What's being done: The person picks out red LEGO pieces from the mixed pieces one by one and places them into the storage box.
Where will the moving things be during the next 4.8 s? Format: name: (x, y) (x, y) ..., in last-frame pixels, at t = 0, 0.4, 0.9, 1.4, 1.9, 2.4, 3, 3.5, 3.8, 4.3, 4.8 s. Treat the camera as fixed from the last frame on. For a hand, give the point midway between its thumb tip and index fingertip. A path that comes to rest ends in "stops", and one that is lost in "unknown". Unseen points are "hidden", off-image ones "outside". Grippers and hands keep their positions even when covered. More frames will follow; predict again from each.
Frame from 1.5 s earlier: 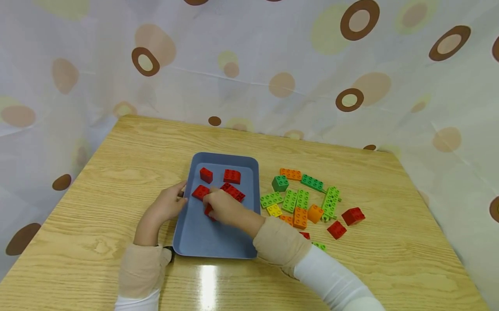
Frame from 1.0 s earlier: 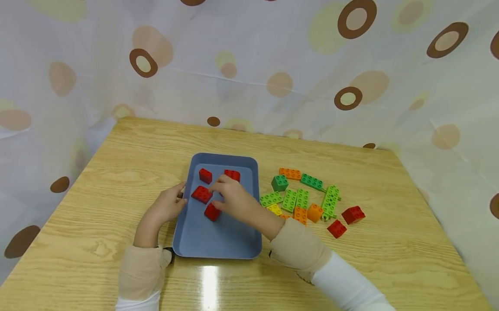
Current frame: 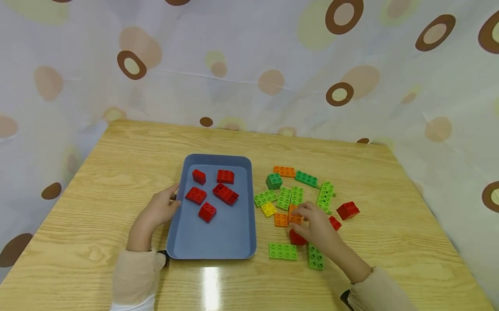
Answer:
red square LEGO brick: (297, 238) (298, 237) (298, 236) (298, 237) (298, 237) (290, 220) (267, 213) (256, 212) (249, 208) (234, 213) (232, 218)
right hand: (294, 218) (295, 233) (293, 233) (293, 233) (293, 233) (287, 217) (265, 210) (254, 210) (248, 207) (233, 212) (232, 217)

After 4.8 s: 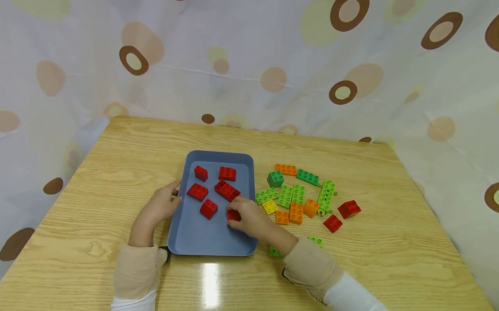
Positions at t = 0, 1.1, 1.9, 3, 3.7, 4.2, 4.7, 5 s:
red sloped LEGO brick: (333, 223) (333, 223) (333, 223) (334, 223) (326, 216) (318, 208) (295, 198) (273, 193)
right hand: (233, 214) (264, 187) (333, 207) (330, 220) (325, 213) (316, 205) (294, 197) (273, 192)

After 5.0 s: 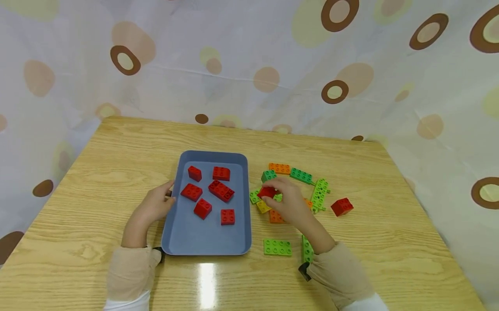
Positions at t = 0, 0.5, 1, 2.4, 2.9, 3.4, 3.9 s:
red sloped LEGO brick: (267, 192) (237, 182) (204, 193) (183, 230) stops
right hand: (267, 191) (237, 182) (206, 194) (187, 230) (187, 223) (230, 192) (306, 190)

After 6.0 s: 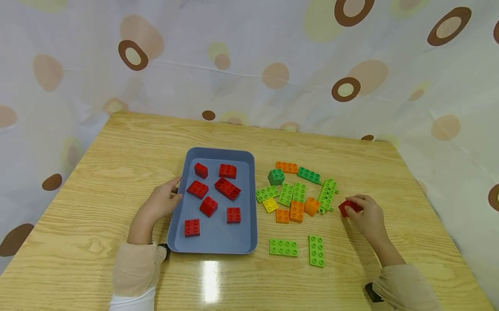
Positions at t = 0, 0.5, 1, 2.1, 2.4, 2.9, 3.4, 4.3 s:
red curved LEGO brick: (349, 207) (351, 207) (344, 203) (316, 200) (301, 198) (271, 199) (239, 206) (213, 227)
right hand: (348, 201) (350, 201) (343, 197) (316, 193) (301, 193) (273, 194) (238, 205) (213, 227)

